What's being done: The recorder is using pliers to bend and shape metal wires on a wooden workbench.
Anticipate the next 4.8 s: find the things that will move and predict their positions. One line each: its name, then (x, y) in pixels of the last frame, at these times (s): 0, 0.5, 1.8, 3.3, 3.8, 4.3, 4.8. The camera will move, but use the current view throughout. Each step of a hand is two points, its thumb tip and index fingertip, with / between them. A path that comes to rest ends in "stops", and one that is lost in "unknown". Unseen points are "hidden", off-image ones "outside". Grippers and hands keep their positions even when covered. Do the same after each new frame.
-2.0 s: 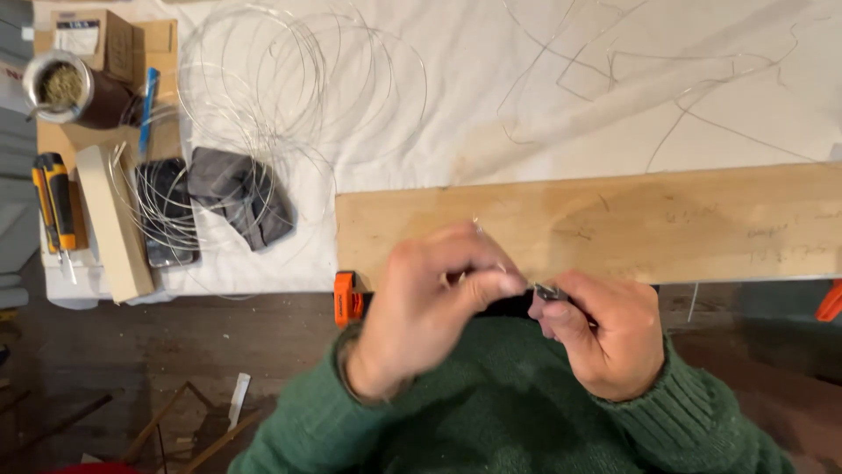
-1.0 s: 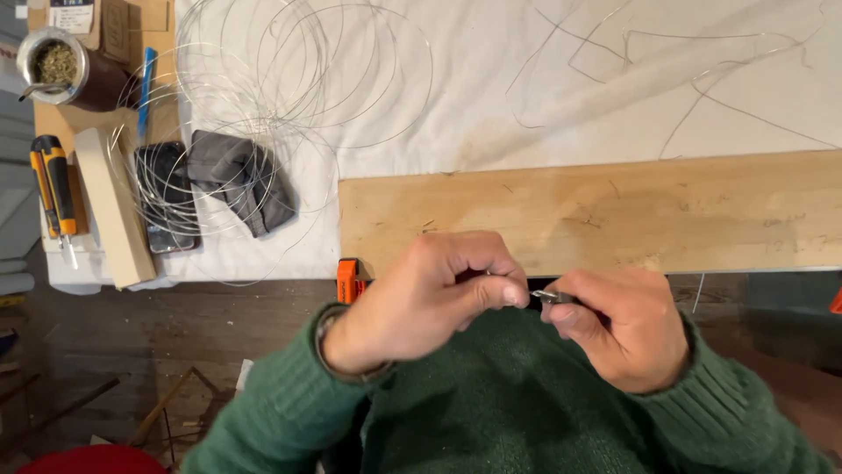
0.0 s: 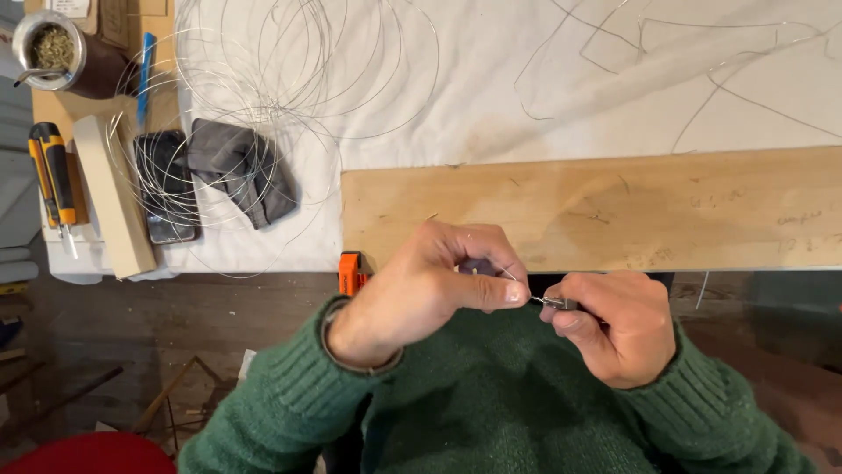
red-handled pliers: (566, 305) (576, 281) (556, 307) (824, 97) outside (702, 272) (685, 249)
short twisted wire piece: (537, 299) (527, 259) (538, 285) (572, 14) stops
left hand: (518, 292)/(517, 294) (501, 249)/(513, 249) (532, 268)/(539, 272) unknown
right hand: (552, 310)/(555, 305) (558, 297)/(540, 285) (535, 312)/(538, 291) (801, 86)/(777, 103) outside (684, 266)/(672, 246) (662, 254)/(648, 237)

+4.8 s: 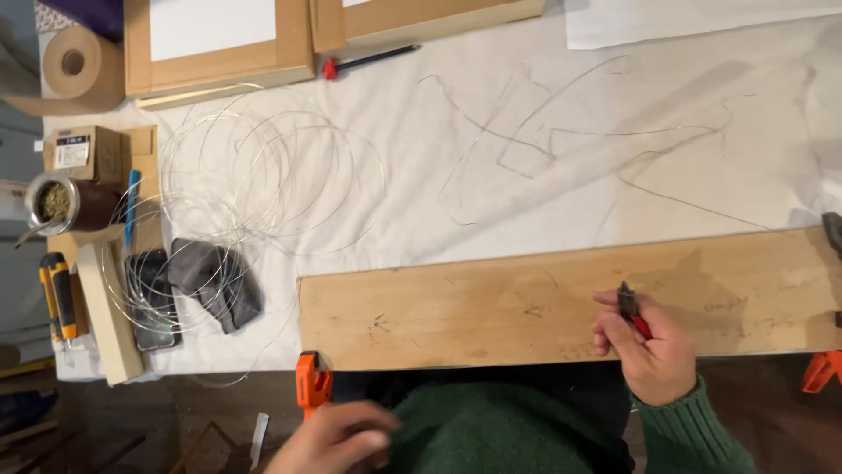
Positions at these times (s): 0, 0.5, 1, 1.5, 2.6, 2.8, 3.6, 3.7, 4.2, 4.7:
red-handled pliers: (633, 311) (628, 311) (636, 302) (592, 430) (558, 470) (555, 462) (546, 473) (551, 473) (549, 469) (594, 421)
long hooked wire piece: (466, 155) (494, 124) (552, 222) (538, 472) outside outside outside outside outside (489, 392)
left hand: (373, 424)/(384, 421) (511, 79)/(496, 78) (499, 260)/(494, 260) (508, 465)/outside outside outside outside outside outside (354, 373)/(355, 376)
right hand: (610, 316)/(601, 298) (607, 312)/(599, 292) (631, 306)/(612, 295) (564, 424)/(553, 389) (513, 467)/(531, 442) (514, 446)/(527, 434) (514, 454)/(526, 436) (513, 456)/(524, 435) (514, 441)/(532, 431) (560, 409)/(572, 394)

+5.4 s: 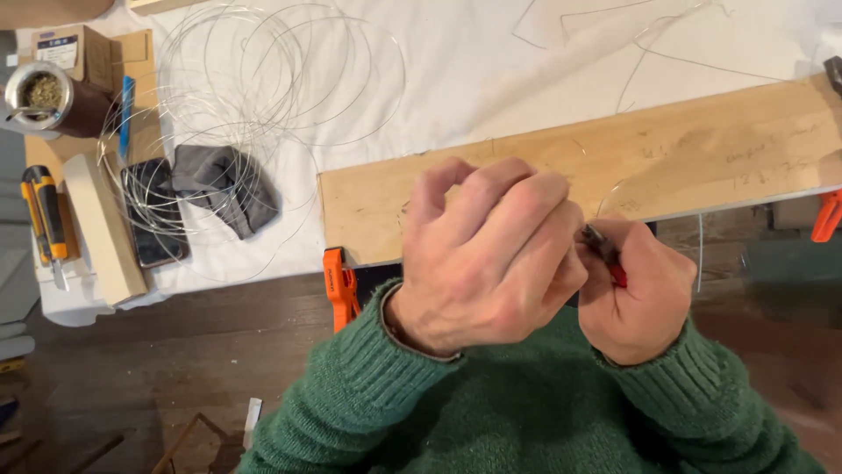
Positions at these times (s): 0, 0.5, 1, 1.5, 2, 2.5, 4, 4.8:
red-handled pliers: (605, 253) (589, 266) (591, 257) (595, 275) (590, 266) (584, 261) (563, 282) (558, 289)
long hooked wire piece: (599, 211) (534, 231) (523, 221) (525, 222) (528, 224) (515, 210) (540, 349) (548, 362)
left hand: (554, 234)/(564, 199) (473, 203)/(473, 199) (393, 219)/(383, 186) (544, 273)/(574, 238) (534, 276)/(513, 231) (537, 262)/(542, 247) (511, 295)/(517, 272) (521, 309)/(511, 291)
right hand: (591, 241)/(591, 229) (564, 252)/(579, 242) (561, 247)/(577, 240) (559, 259)/(571, 246) (566, 255)/(569, 252) (558, 249)/(565, 239) (545, 304)/(527, 288) (542, 311)/(530, 307)

